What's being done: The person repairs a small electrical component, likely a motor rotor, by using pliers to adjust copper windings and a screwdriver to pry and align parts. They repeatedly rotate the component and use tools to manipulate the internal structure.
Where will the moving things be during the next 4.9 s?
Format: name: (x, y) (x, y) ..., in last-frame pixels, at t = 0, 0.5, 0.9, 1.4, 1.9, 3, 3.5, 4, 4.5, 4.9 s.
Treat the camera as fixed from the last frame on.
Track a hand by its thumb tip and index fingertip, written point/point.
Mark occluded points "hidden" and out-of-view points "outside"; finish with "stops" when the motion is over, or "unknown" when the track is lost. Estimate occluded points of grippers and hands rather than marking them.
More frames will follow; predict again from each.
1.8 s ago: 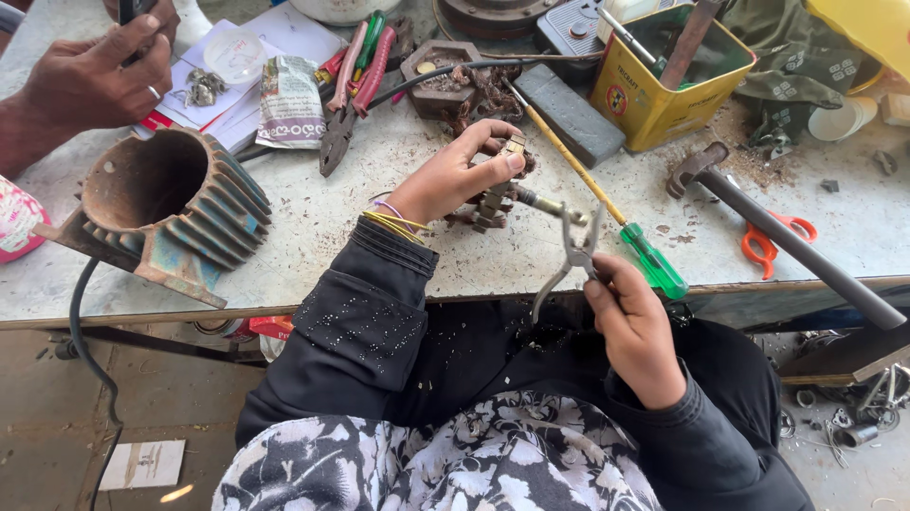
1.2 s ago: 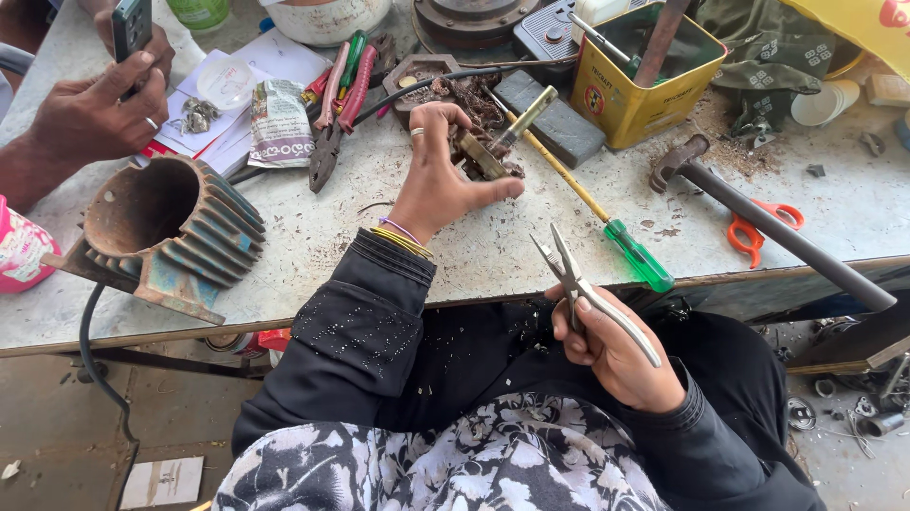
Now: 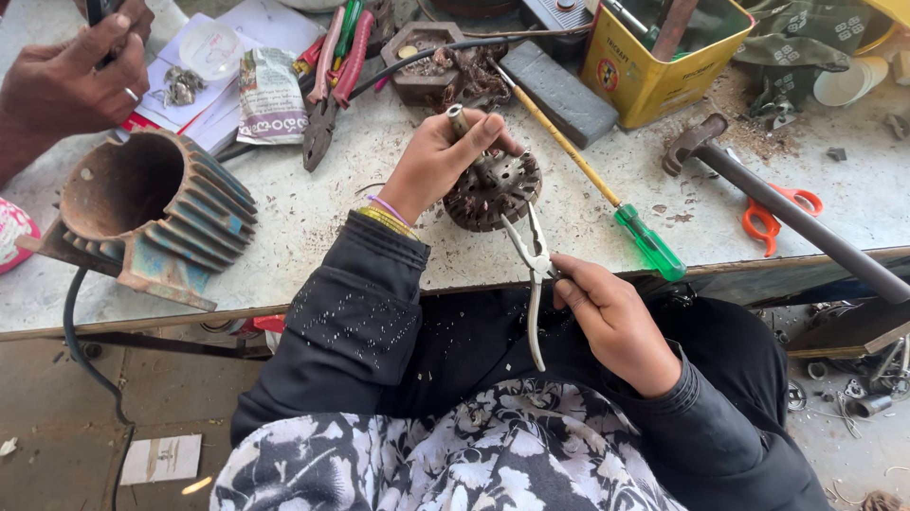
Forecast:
slotted motor rotor with shaft and copper windings: (492, 185) (491, 190) (492, 197) (487, 208) (490, 208) stops
silver needle-nose pliers: (540, 267) (532, 278) (567, 266) (557, 269) (561, 257) (566, 258) (567, 260) (565, 260) (557, 264) (561, 254)
left hand: (497, 125)/(510, 139) (490, 123)/(504, 121) (502, 148)/(521, 141) (503, 181)/(524, 172) (510, 230)/(536, 193) (515, 228)/(531, 200) (516, 232)/(530, 201) (519, 225)/(537, 202) (517, 228)/(534, 208) (516, 224)/(527, 213)
right hand: (562, 287)/(552, 261) (554, 300)/(545, 272) (590, 289)/(582, 262) (581, 287)/(574, 263) (585, 270)/(566, 252) (577, 303)/(584, 278) (583, 287)/(584, 271) (574, 290)/(593, 271) (548, 306)/(583, 275) (564, 249)/(583, 262)

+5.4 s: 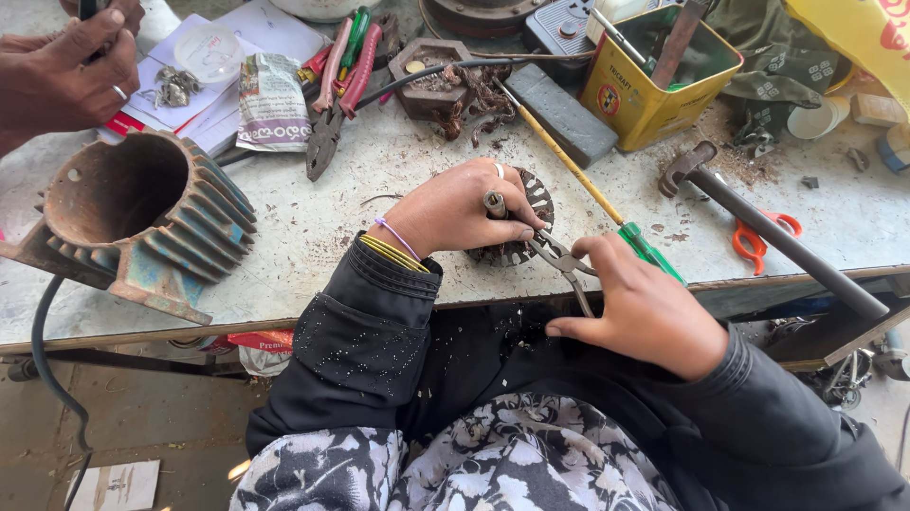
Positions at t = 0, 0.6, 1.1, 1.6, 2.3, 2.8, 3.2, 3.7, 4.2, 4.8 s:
slotted motor rotor with shaft and copper windings: (508, 216) (506, 214) (500, 212) (500, 213) (499, 212) (491, 203) (487, 202) (494, 209) (516, 202) (527, 211)
silver needle-nose pliers: (567, 263) (568, 259) (562, 264) (567, 270) (558, 271) (552, 249) (553, 241) (562, 288) (562, 316) (559, 286)
left hand: (529, 241)/(536, 228) (553, 219)/(538, 166) (544, 201)/(533, 170) (545, 194)/(537, 172) (544, 185)/(530, 175) (524, 148)/(513, 146) (513, 137)/(511, 152) (533, 182)/(529, 167) (545, 223)/(538, 163) (556, 249)/(555, 179)
right hand: (557, 325)/(579, 252) (581, 292)/(576, 241) (587, 300)/(563, 244) (588, 304)/(567, 256) (566, 329)/(552, 246) (565, 293)/(560, 250) (572, 279)/(571, 241) (580, 313)/(560, 283) (550, 337)/(548, 332) (568, 294)/(535, 314)

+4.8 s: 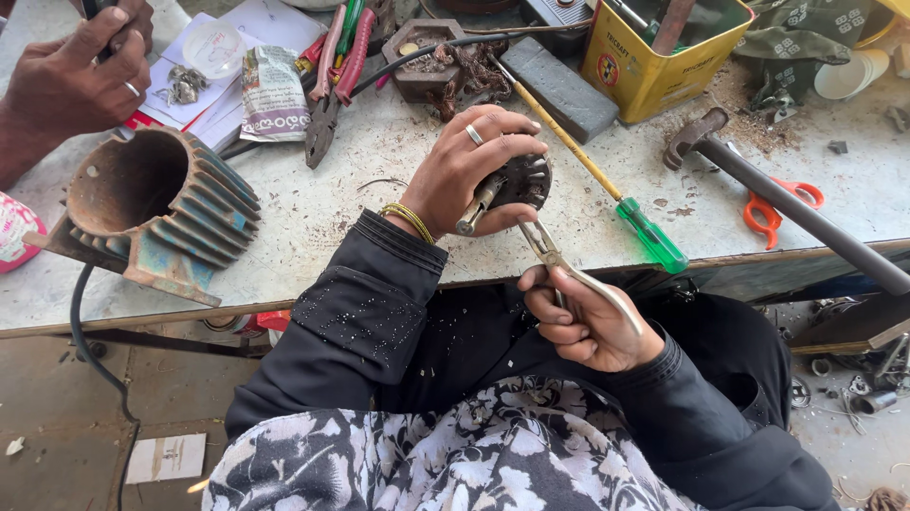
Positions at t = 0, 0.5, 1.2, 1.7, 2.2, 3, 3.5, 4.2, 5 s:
slotted motor rotor with shaft and copper windings: (510, 182) (513, 180) (514, 185) (512, 195) (513, 202) (515, 203) (520, 204) (523, 207) (517, 212)
silver needle-nose pliers: (552, 258) (561, 251) (540, 267) (534, 274) (534, 284) (536, 288) (530, 289) (534, 284) (537, 286)
left hand: (541, 219)/(537, 147) (541, 226)/(540, 154) (532, 209)/(536, 153) (524, 184)/(534, 162) (526, 190)/(536, 164) (541, 215)/(542, 175) (546, 229)/(545, 183) (551, 231)/(548, 194) (537, 211)/(538, 194)
right hand: (561, 267)/(527, 288) (655, 236)/(534, 255) (564, 273)/(508, 281) (546, 286)/(520, 304) (540, 317)/(519, 286) (546, 306)/(514, 296) (538, 301)/(496, 289) (535, 292)/(521, 327) (522, 298)/(532, 320)

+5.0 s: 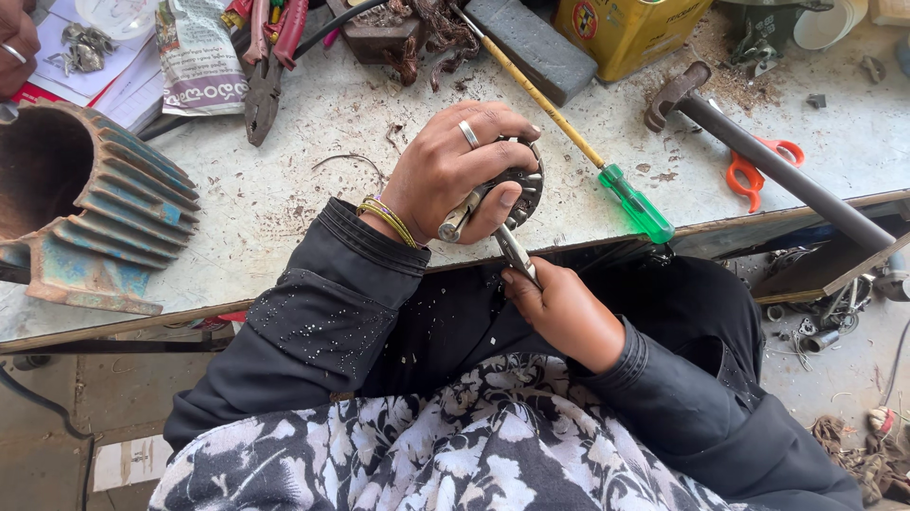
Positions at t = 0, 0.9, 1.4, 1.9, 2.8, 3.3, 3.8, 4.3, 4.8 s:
slotted motor rotor with shaft and copper windings: (500, 186) (490, 181) (488, 171) (479, 158) (476, 144) (472, 151) stops
silver needle-nose pliers: (520, 261) (526, 275) (532, 250) (664, 144) (648, 140) stops
long yellow screwdriver with green handle: (564, 128) (564, 128) (564, 128) (564, 128) (622, 115) (724, 266) (717, 282) (710, 286) (706, 224)
left hand: (523, 184)/(523, 165) (517, 141)/(517, 135) (515, 123)/(509, 120) (470, 81)/(500, 104) (474, 57)/(475, 66) (439, 34)/(463, 77) (437, 35)/(451, 82) (448, 40)/(457, 87) (496, 103)/(499, 102)
right hand: (505, 276)/(515, 297) (514, 297)/(495, 290) (531, 278)/(543, 284) (671, 136)/(679, 133) (670, 192)/(675, 162) (813, 343)/(818, 293) (802, 356)/(796, 304) (802, 357)/(785, 313) (800, 290)/(829, 233)

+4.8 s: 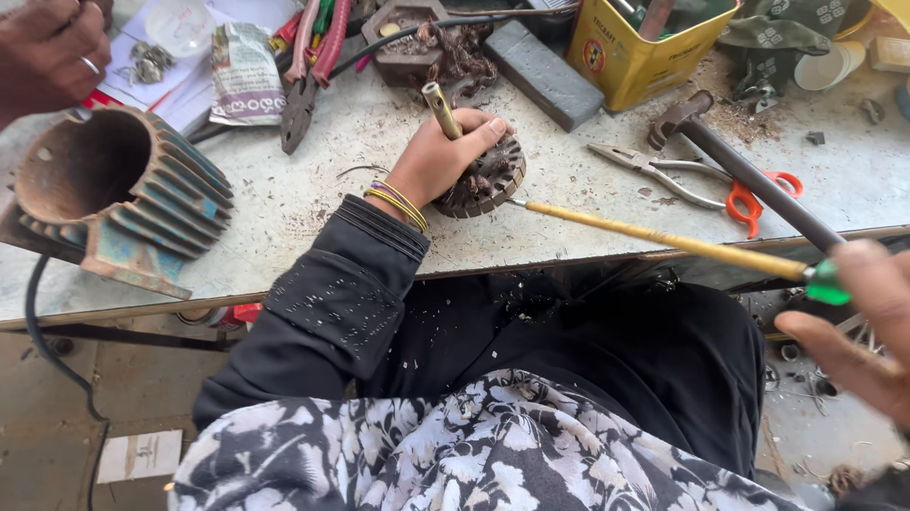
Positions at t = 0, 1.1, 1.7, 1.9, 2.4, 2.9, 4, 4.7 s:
slotted motor rotor with shaft and copper windings: (478, 173) (510, 166) (483, 192) (473, 208) (484, 217) (458, 206) (450, 192) (461, 198)
long yellow screwdriver with green handle: (697, 246) (617, 312) (644, 290) (639, 300) (641, 320) (582, 312) (642, 330) (667, 297)
left hand: (503, 127)/(507, 127) (525, 189)/(512, 94) (461, 284)/(417, 142) (479, 241)/(437, 149) (519, 243)/(457, 183) (492, 208)/(429, 184) (461, 190)/(420, 155) (492, 217)/(432, 152)
right hand: (793, 316)/(820, 262) (625, 364)/(602, 360) (667, 337)/(673, 304) (665, 343)/(671, 310) (692, 375)/(656, 313) (608, 397)/(591, 330) (687, 408)/(660, 344) (690, 372)/(691, 312)

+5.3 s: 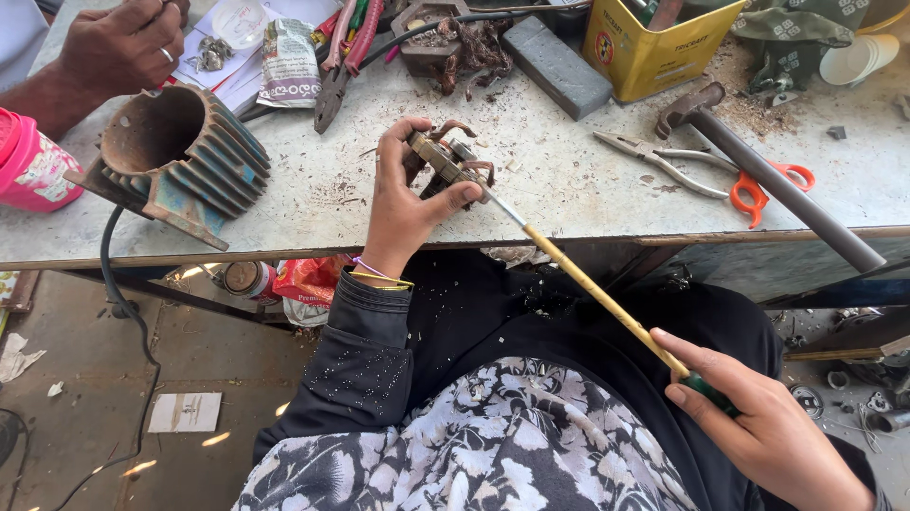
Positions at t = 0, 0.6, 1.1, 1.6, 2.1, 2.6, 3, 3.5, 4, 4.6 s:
slotted motor rotor with shaft and copper windings: (446, 166) (447, 168) (446, 165) (449, 160) (431, 149) (448, 157) (450, 156) (444, 151) (449, 154) (459, 163)
long yellow screwdriver with green handle: (611, 305) (617, 304) (522, 280) (485, 267) (530, 287) (621, 192) (580, 147) stops
left hand: (478, 198)/(427, 127) (485, 205)/(424, 119) (484, 197)/(423, 128) (491, 188)/(424, 120) (463, 162)/(408, 114) (484, 182)/(418, 115) (490, 181)/(422, 116) (488, 184)/(421, 115) (487, 185)/(425, 113) (497, 192)/(437, 118)
right hand: (669, 397)/(666, 331) (667, 389)/(664, 330) (528, 341)/(520, 339) (461, 313)/(455, 317) (541, 346)/(541, 353) (661, 226)/(656, 198) (543, 186)/(540, 148) (482, 178)/(462, 153) (486, 168)/(476, 146) (510, 175)/(504, 160)

